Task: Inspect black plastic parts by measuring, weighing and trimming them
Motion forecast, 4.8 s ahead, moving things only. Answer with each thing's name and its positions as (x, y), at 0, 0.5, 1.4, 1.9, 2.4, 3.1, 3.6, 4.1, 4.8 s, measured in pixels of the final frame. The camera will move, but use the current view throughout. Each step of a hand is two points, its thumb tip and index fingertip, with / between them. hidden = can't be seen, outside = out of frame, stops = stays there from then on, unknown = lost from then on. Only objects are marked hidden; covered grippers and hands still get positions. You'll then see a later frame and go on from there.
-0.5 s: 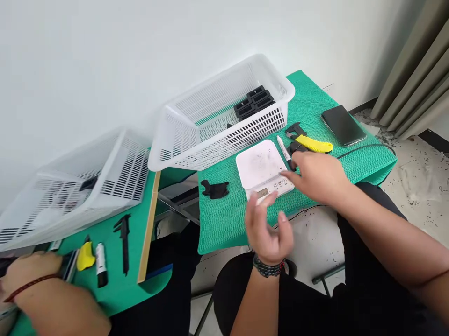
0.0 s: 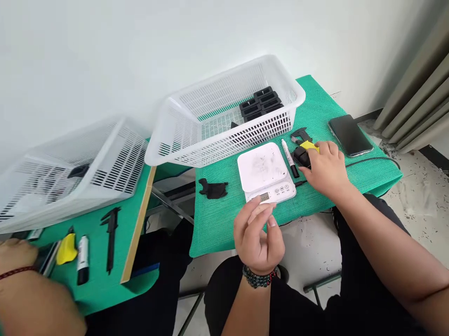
black rectangular plastic part: (302, 157) (309, 150) (231, 203) (232, 205) (237, 205) (239, 204) (237, 206) (237, 207) (243, 203)
yellow utility knife: (309, 146) (323, 150) (307, 152) (299, 158) (294, 164) (291, 164) (296, 156) (292, 156) (294, 163)
left hand: (269, 218)/(274, 208) (262, 213)/(267, 204) (217, 202)/(218, 189) (219, 207)/(222, 190) (221, 206)/(227, 190) (225, 204)/(229, 188) (225, 205)/(230, 190) (226, 207)/(229, 191) (237, 202)/(234, 190)
right hand: (303, 167)/(308, 158) (304, 152)/(309, 152) (311, 163)/(310, 154) (307, 162)/(300, 150) (296, 171)/(291, 159) (293, 173)/(291, 164) (301, 163)/(299, 155) (293, 162)/(292, 160) (313, 152)/(313, 150)

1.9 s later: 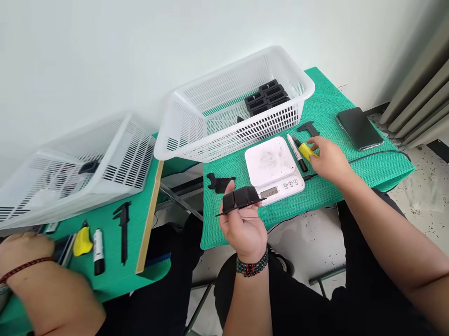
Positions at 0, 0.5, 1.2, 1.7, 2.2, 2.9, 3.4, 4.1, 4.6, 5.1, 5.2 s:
black rectangular plastic part: (241, 199) (245, 200) (247, 198) (245, 200) (245, 201) (251, 197) (249, 192) (252, 186) (265, 189) (263, 184) (261, 183)
black caliper: (311, 131) (311, 131) (311, 131) (311, 131) (311, 131) (314, 137) (286, 160) (243, 223) (259, 229) stops
left hand: (231, 199)/(233, 183) (233, 198)/(237, 183) (237, 196)/(239, 182) (237, 197)/(240, 183) (238, 200)/(240, 184) (248, 194)/(245, 183) (241, 191)/(237, 184) (238, 183)/(240, 180) (253, 190)/(256, 187) (248, 196)/(266, 191) (250, 193)/(268, 192)
right hand: (315, 156)/(308, 145) (304, 165)/(298, 153) (301, 167)/(298, 158) (309, 158)/(306, 150) (301, 156)/(299, 154) (321, 147)/(320, 144) (308, 161)/(311, 157) (263, 218)/(264, 229) (262, 206)/(272, 228) (259, 215)/(267, 229) (260, 209)/(271, 227)

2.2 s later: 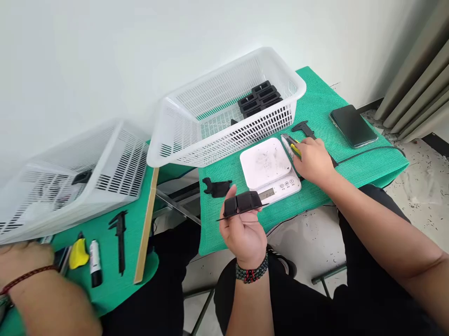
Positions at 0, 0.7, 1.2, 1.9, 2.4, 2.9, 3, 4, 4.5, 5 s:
black rectangular plastic part: (242, 203) (246, 200) (240, 197) (240, 190) (256, 194) (255, 189) (253, 188) (259, 185) stops
black caliper: (307, 132) (308, 134) (301, 148) (259, 220) (269, 221) (265, 223) (266, 220) (269, 217) (271, 217) (265, 217)
left hand: (233, 203)/(235, 187) (243, 197)/(240, 186) (236, 194)/(231, 187) (232, 186)/(235, 183) (247, 192)/(251, 189) (243, 198)/(262, 192) (245, 196)/(263, 194) (239, 190)/(273, 189) (241, 186)/(276, 188) (230, 193)/(275, 183)
right hand: (296, 156)/(295, 154) (316, 145)/(315, 143) (302, 160)/(305, 156) (258, 220)/(261, 231) (257, 208)/(269, 230) (255, 218)/(264, 231) (255, 211)/(268, 229) (258, 210)/(267, 229) (258, 205)/(270, 228) (260, 213)/(263, 228)

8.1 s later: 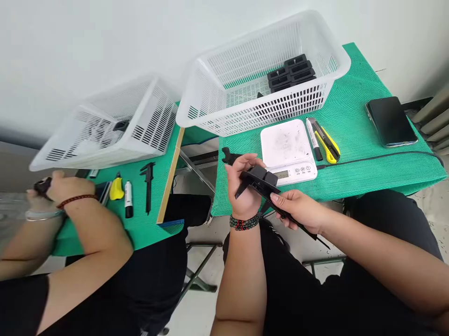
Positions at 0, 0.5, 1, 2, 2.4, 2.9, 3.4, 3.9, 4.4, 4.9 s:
black rectangular plastic part: (261, 179) (255, 190) (258, 183) (254, 185) (259, 178) (263, 179) (254, 175) (251, 175) (249, 178) (247, 181)
black caliper: (275, 201) (268, 217) (265, 209) (265, 209) (271, 206) (271, 212) (269, 192) (266, 198) (254, 210) (250, 214)
left hand: (223, 161)/(256, 159) (221, 164)/(257, 160) (226, 165)/(252, 165) (199, 181)/(246, 168) (245, 194)/(248, 155) (267, 181)/(256, 163) (255, 178)/(240, 165) (246, 169)/(241, 160) (226, 165)/(246, 156) (221, 167)/(247, 159)
right hand: (264, 193)/(278, 214) (265, 216)/(264, 223) (263, 203)/(266, 221) (263, 200)/(268, 220) (266, 198)/(273, 219) (267, 199)/(271, 219) (276, 207)/(277, 196) (263, 212)/(271, 212) (249, 205)/(254, 226) (245, 207)/(251, 230)

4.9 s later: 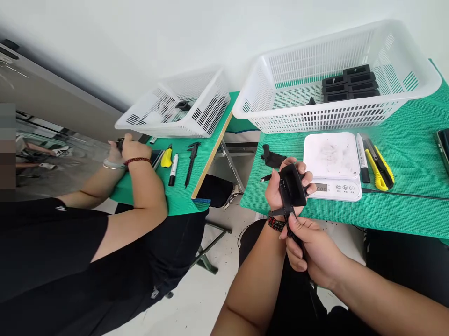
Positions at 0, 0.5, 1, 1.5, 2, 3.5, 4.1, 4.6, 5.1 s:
black rectangular plastic part: (293, 186) (292, 189) (297, 187) (304, 186) (306, 187) (310, 196) (317, 200) (313, 190) (313, 185)
black caliper: (290, 220) (289, 222) (294, 220) (299, 222) (304, 220) (330, 201) (336, 195) (336, 195) (341, 189)
left hand: (275, 166)/(295, 163) (284, 167)/(295, 167) (292, 164)/(299, 162) (300, 169)/(308, 160) (304, 172)/(309, 164) (310, 175)/(323, 174) (310, 173)/(329, 178) (308, 187)/(314, 165) (316, 210)/(320, 164)
right hand: (289, 212)/(284, 236) (288, 215)/(283, 239) (292, 213)/(288, 237) (296, 207)/(289, 230) (301, 210)/(292, 225) (335, 207)/(340, 218) (333, 198)/(342, 209) (336, 202)/(343, 212) (337, 196)/(344, 208)

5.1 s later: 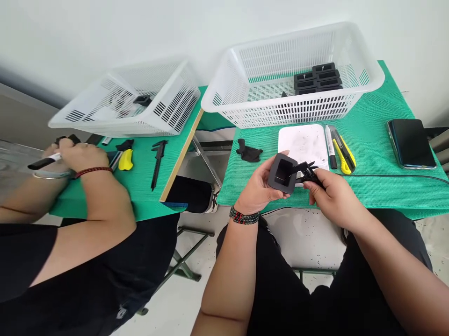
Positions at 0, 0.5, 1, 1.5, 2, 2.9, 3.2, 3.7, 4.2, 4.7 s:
black rectangular plastic part: (283, 174) (284, 174) (283, 172) (285, 173) (284, 172) (283, 172) (283, 172) (277, 174) (273, 172) (277, 172)
left hand: (284, 195)/(290, 154) (281, 190)/(294, 159) (279, 185)/(295, 158) (283, 186)/(295, 159) (281, 184)/(294, 159) (281, 186)/(291, 158) (281, 184)/(293, 158) (265, 178)/(295, 167) (249, 166)/(293, 174) (254, 154)/(284, 177)
right hand: (306, 182)/(313, 192) (306, 184)/(306, 193) (310, 176)/(320, 187) (306, 182)/(314, 191) (301, 183)/(310, 193) (299, 183)/(304, 193) (299, 180)/(311, 192) (300, 175)/(321, 189) (300, 179)/(317, 191) (301, 183)/(313, 193)

